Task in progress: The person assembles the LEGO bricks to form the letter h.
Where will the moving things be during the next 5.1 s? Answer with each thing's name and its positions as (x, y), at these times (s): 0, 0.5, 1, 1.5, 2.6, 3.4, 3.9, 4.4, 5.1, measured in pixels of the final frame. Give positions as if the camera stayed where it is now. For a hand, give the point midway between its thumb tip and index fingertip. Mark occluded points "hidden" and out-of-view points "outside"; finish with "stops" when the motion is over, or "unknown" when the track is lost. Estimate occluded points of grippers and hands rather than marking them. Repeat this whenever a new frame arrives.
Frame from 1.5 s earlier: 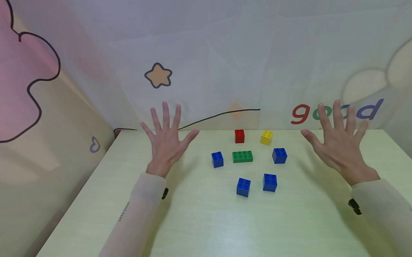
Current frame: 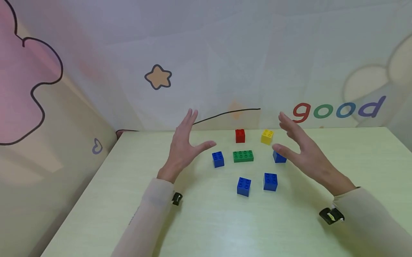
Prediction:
blue square LEGO brick: (243, 186) (243, 186) (243, 186) (243, 186) (244, 187) (243, 185) (243, 176) (243, 165) (226, 153)
left hand: (208, 126) (214, 135) (216, 138) (216, 143) (218, 155) stops
right hand: (273, 130) (260, 140) (250, 152) (246, 159) (243, 176) (243, 176) (243, 169) (243, 159) (230, 148)

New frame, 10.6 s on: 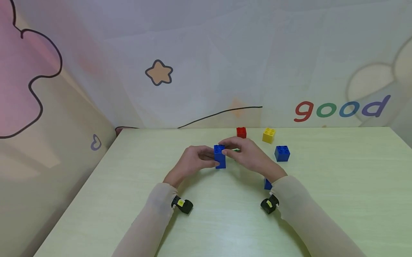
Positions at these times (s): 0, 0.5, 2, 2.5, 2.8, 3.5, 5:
left hand: (219, 156) (219, 157) (221, 158) (220, 158) (220, 158) (220, 159) (216, 147)
right hand: (223, 147) (223, 148) (226, 147) (241, 144) (256, 141) (275, 138) (280, 148)

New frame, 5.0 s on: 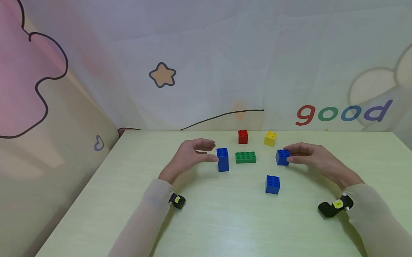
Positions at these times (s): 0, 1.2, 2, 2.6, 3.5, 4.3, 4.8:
blue square LEGO brick: (272, 184) (272, 184) (274, 184) (274, 184) (275, 182) (279, 153) (280, 145)
left hand: (218, 149) (268, 156) (270, 176) (269, 178) (270, 176) (274, 148) (277, 142)

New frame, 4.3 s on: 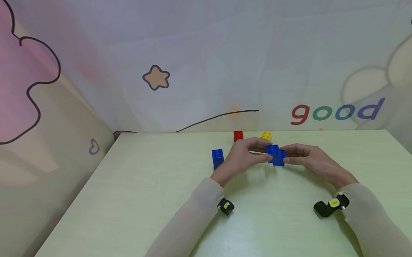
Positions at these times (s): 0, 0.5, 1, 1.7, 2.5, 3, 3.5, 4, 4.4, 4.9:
blue square LEGO brick: (274, 153) (275, 146) (279, 145) (281, 148) stops
left hand: (269, 149) (271, 142) (275, 140) (276, 143) stops

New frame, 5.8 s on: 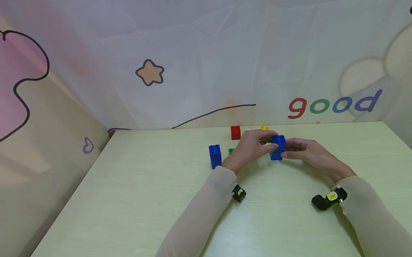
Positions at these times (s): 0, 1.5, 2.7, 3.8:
left hand: (275, 140) (275, 140) (272, 137) (225, 129)

